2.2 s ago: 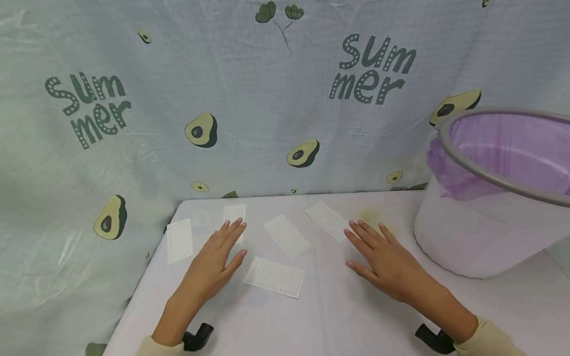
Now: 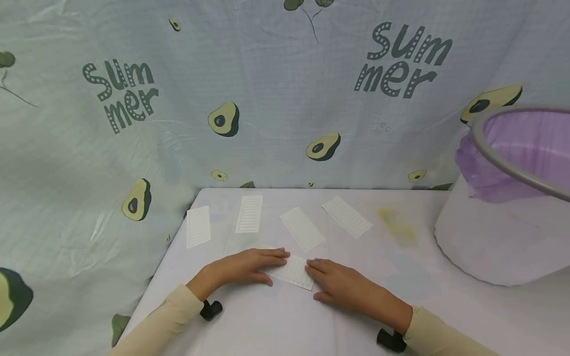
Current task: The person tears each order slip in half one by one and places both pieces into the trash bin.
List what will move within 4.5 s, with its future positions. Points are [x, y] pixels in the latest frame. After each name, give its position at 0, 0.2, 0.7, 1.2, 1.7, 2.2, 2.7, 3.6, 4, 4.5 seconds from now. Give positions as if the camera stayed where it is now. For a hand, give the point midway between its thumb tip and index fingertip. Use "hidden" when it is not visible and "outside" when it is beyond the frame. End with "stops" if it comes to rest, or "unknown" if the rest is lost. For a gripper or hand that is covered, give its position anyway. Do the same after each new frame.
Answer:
white paper order slip: [292, 270] [293, 270] [292, 271] [295, 262] [301, 249] [312, 241] [326, 233] [355, 223] [361, 222] [371, 220]
left hand: [275, 273] [276, 274] [277, 273] [283, 259] [291, 245] [301, 235] [315, 225] [346, 218] [352, 214] [363, 207]
right hand: [307, 281] [308, 284] [303, 283] [304, 266] [311, 247] [322, 236] [335, 227] [356, 220] [363, 219] [372, 211]

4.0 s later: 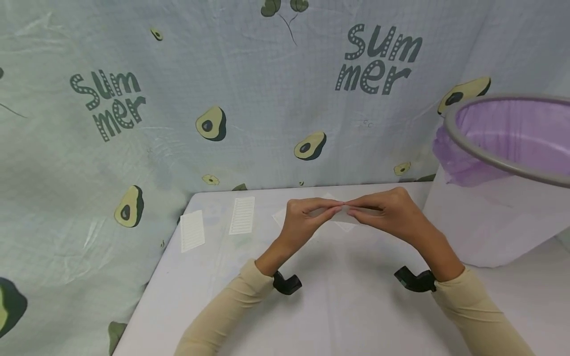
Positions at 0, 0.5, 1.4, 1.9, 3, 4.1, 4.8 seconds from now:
white paper order slip: [342, 215] [351, 212] [371, 197] [391, 193] [413, 191] [427, 169] [431, 140]
left hand: [336, 208] [346, 200] [364, 192] [382, 187] [405, 182] [418, 150] [422, 114]
right hand: [347, 212] [355, 204] [371, 190] [392, 190] [415, 188] [430, 153] [434, 118]

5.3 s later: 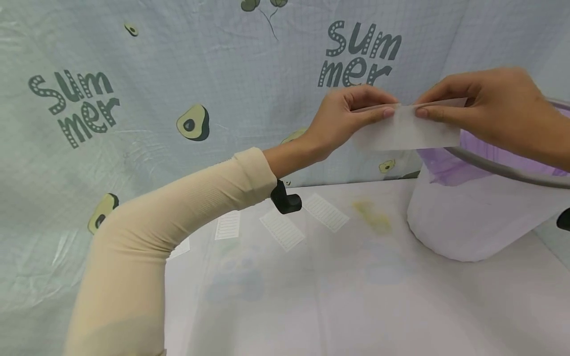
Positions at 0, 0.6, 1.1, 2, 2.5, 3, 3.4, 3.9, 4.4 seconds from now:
white paper order slip: [406, 130] [412, 125] [420, 119] [433, 100] [433, 76] [446, 78] [445, 82] [453, 80] hidden
left hand: [391, 109] [397, 103] [404, 95] [406, 82] [404, 65] [418, 69] [420, 72] [428, 71] unknown
right hand: [414, 113] [423, 103] [430, 93] [460, 72] unknown

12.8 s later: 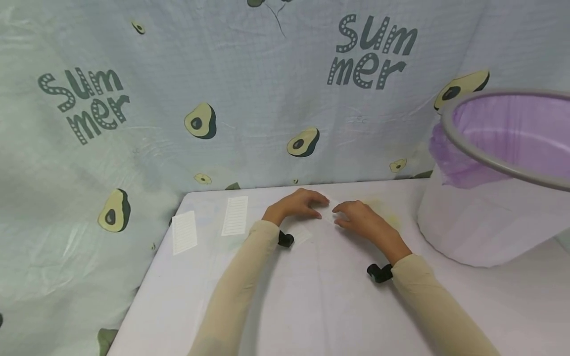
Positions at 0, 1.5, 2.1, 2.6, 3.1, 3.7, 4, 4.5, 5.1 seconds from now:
white paper order slip: [330, 214] [329, 214] [339, 215] [340, 216] [342, 215] [350, 212] [361, 211] [373, 207] [381, 209]
left hand: [321, 212] [320, 213] [331, 206] [337, 207] [340, 205] [346, 197] [356, 195] [367, 192] [374, 191]
right hand: [330, 218] [332, 215] [337, 208] [343, 206] [344, 204] [354, 199] [363, 196] [376, 195] [386, 191]

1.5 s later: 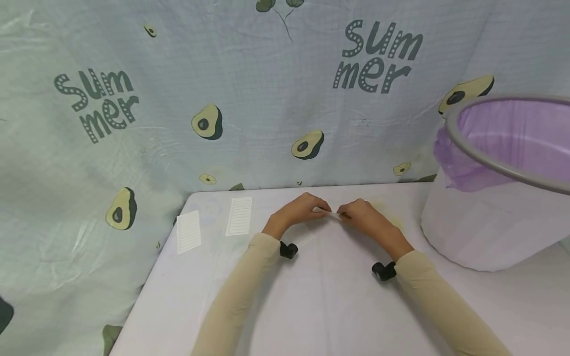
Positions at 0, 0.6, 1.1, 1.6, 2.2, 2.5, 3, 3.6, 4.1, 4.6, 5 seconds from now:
white paper order slip: [334, 215] [344, 215] [346, 216] [348, 214] [357, 211] [368, 210] [379, 206] [387, 209] [399, 208] [417, 198] [427, 187]
left hand: [324, 215] [335, 207] [341, 209] [344, 206] [351, 198] [361, 197] [372, 194] [379, 193] [392, 189] [408, 177] [419, 166]
right hand: [336, 216] [341, 210] [347, 207] [349, 206] [358, 201] [367, 198] [380, 197] [390, 194] [403, 191] [424, 178] [435, 167]

